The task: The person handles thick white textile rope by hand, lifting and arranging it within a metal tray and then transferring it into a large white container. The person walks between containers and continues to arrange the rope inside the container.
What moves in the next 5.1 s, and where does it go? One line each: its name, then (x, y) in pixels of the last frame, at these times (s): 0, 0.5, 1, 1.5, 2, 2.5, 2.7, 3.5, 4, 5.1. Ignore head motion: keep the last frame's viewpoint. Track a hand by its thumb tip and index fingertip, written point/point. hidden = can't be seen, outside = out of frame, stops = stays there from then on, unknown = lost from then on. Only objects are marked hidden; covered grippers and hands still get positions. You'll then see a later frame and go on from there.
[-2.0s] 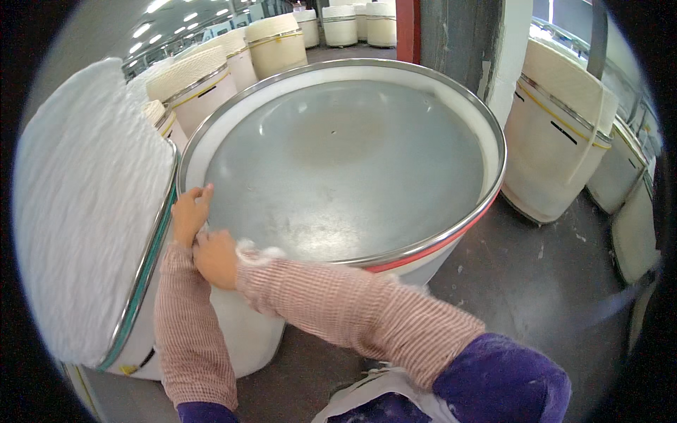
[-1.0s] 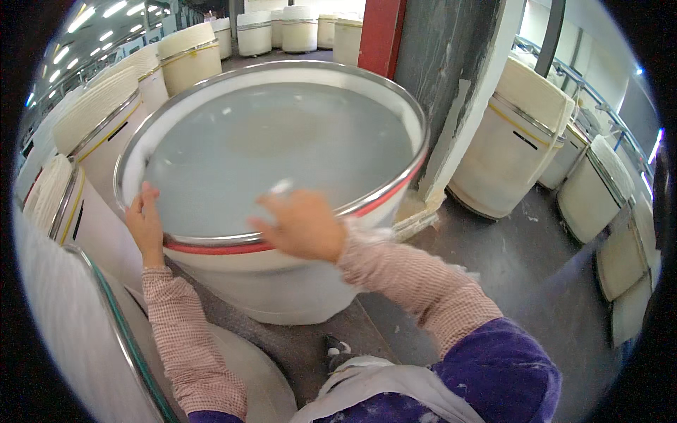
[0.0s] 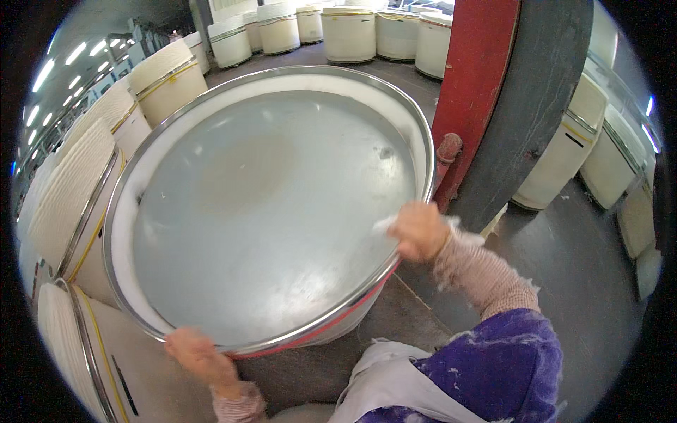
empty white can with red band: (270, 211) (232, 146) (205, 95) (229, 76) (258, 60) (263, 51) (271, 54) (264, 51) (253, 53) (237, 48)
small white fiber tuft: (384, 225) (332, 95) (238, 107) (269, 60) (276, 41) (279, 35) (284, 38) (275, 44) (265, 46) (245, 45)
left hand: (204, 345)/(206, 348) (115, 197)/(119, 190) (152, 136)/(159, 142) (199, 83)/(197, 93) (222, 62)/(220, 68) (235, 53)/(232, 59) (247, 55)/(244, 58) (259, 54)/(255, 56) (251, 56)/(248, 60) (250, 46)/(249, 48)
right hand: (392, 245)/(399, 233) (313, 119)/(320, 111) (234, 110)/(239, 110) (268, 64)/(270, 66) (268, 48)/(273, 48) (272, 41)/(276, 41) (279, 42)/(282, 43) (275, 48)/(275, 48) (265, 48)/(265, 49) (247, 45)/(247, 48)

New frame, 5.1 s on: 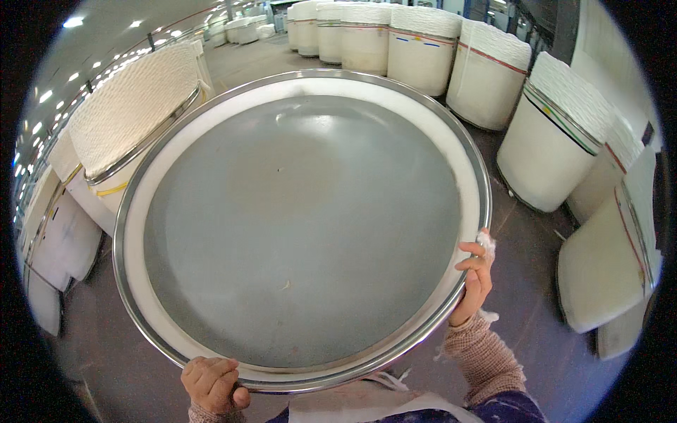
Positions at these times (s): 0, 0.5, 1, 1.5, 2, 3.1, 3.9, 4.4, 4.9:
empty white can with red band: (303, 231) (352, 107) (353, 62) (339, 56) (324, 39) (305, 34) (291, 31) (280, 32) (274, 32)
small white fiber tuft: (486, 241) (450, 115) (407, 61) (366, 47) (349, 37) (324, 28) (298, 26) (287, 26) (285, 62)
left hand: (250, 388)/(234, 375) (353, 202)/(333, 205) (348, 97)/(339, 99) (314, 62)/(312, 68) (307, 46)/(306, 50) (280, 42)/(279, 45) (277, 33)/(276, 34) (289, 58)/(287, 62) (287, 51)/(287, 54)
right hand: (473, 268)/(458, 271) (448, 128)/(443, 139) (401, 70)/(399, 74) (362, 51)/(361, 53) (346, 39)/(345, 42) (325, 29)/(325, 30) (296, 31)/(296, 28) (285, 30)/(286, 27) (290, 60)/(289, 63)

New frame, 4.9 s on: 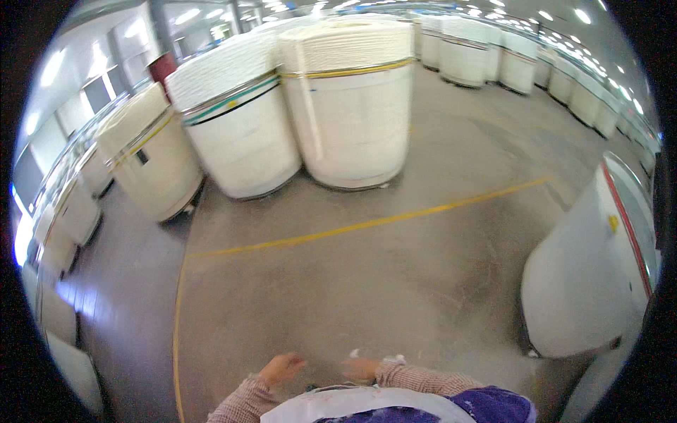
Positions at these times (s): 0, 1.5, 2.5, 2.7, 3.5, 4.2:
left hand: (301, 366)/(298, 361) (55, 226)/(65, 208) (113, 272)/(113, 278) (110, 270)/(111, 276) (102, 226)/(103, 230) (100, 199)/(100, 201)
right hand: (348, 375)/(347, 365) (164, 270)/(168, 268) (131, 225)/(134, 225) (127, 223)/(129, 223) (126, 209)/(128, 210) (121, 190)/(122, 191)

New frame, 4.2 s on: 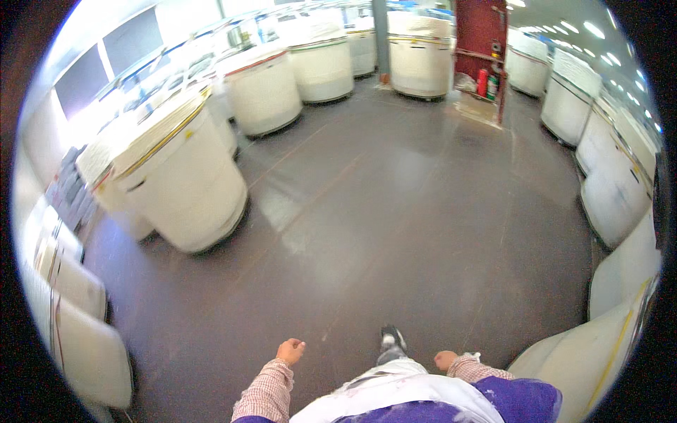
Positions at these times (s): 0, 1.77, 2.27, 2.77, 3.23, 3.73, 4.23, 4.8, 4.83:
yellow-banded can heaped with coiled rope: (419, 58) (419, 58) (419, 58) (419, 58) (419, 58) (419, 49) (421, 49) (425, 45) (425, 45)
small white fiber tuft: hidden hidden hidden hidden (404, 43) (415, 39) (426, 36) (434, 36) (434, 36)
left hand: (303, 346)/(298, 346) (337, 132)/(335, 137) (344, 92)/(342, 95) (356, 95)/(353, 99) (367, 67)/(365, 70) (395, 35)/(393, 34) (400, 33)/(399, 32) (411, 34)/(408, 35) (412, 34)/(409, 35)
right hand: (434, 364)/(433, 363) (389, 114)/(390, 116) (387, 102)/(388, 104) (390, 77)/(389, 77) (400, 45)/(404, 43) (417, 35)/(422, 34) (423, 39)/(426, 37) (430, 37)/(433, 35) (431, 37)/(433, 35)

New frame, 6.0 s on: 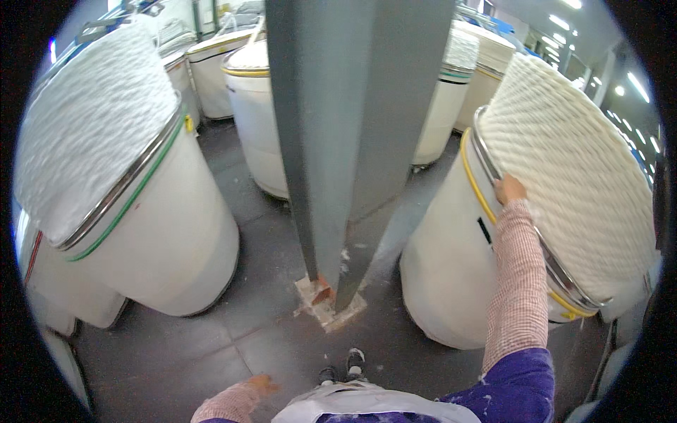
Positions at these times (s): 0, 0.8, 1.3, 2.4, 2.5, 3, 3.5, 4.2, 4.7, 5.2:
yellow-banded can heaped with coiled rope: (524, 211) (565, 243) (573, 300) (432, 106) (432, 106) (481, 149) (503, 136) (504, 164) (516, 166) (520, 176)
thick white rope strand: hidden hidden hidden hidden hidden hidden (515, 49) (549, 80) (478, 8) (503, 93)
left hand: (278, 387)/(270, 380) (263, 317)/(261, 313) (274, 238)/(276, 237) (316, 138)/(323, 142) (320, 136)/(327, 140) (406, 88)/(410, 88) (494, 60)/(508, 60) (477, 82)/(496, 77) (479, 79)/(497, 75) (482, 77)/(498, 71)
right hand: (495, 182)/(504, 184) (530, 206)/(539, 220) (550, 272)/(564, 263) (363, 120)/(368, 125) (400, 68)/(410, 67) (502, 49)/(517, 46) (442, 80)/(455, 71) (519, 103)/(543, 117) (468, 14)/(478, 20) (542, 68)/(563, 86)

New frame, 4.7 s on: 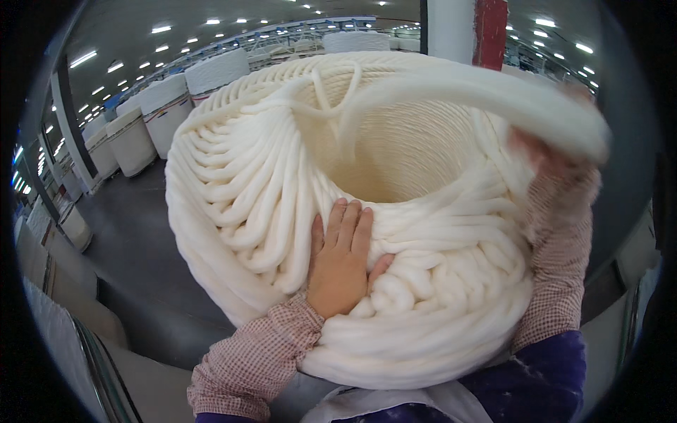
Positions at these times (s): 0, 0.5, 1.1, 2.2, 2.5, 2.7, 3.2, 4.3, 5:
yellow-banded can heaped with coiled rope: (354, 222) (365, 216) (375, 216) (376, 229) stops
thick white rope strand: (465, 90) (334, 219) (291, 133) (203, 221) (205, 213) (186, 203) (227, 418) (323, 362) (258, 346)
left hand: (388, 255)/(365, 210) (387, 247)/(362, 205) (388, 250)/(363, 204) (206, 227)/(189, 214) (209, 219)/(214, 218) (189, 217)/(193, 218) (190, 395)/outside (292, 399)/(291, 400) outside
right hand: (521, 167)/(478, 151) (339, 105)/(351, 96) (217, 77)/(213, 68) (309, 167)/(258, 138) (280, 173)/(296, 77) (244, 300)/(247, 201) (296, 409)/(317, 376) outside unknown

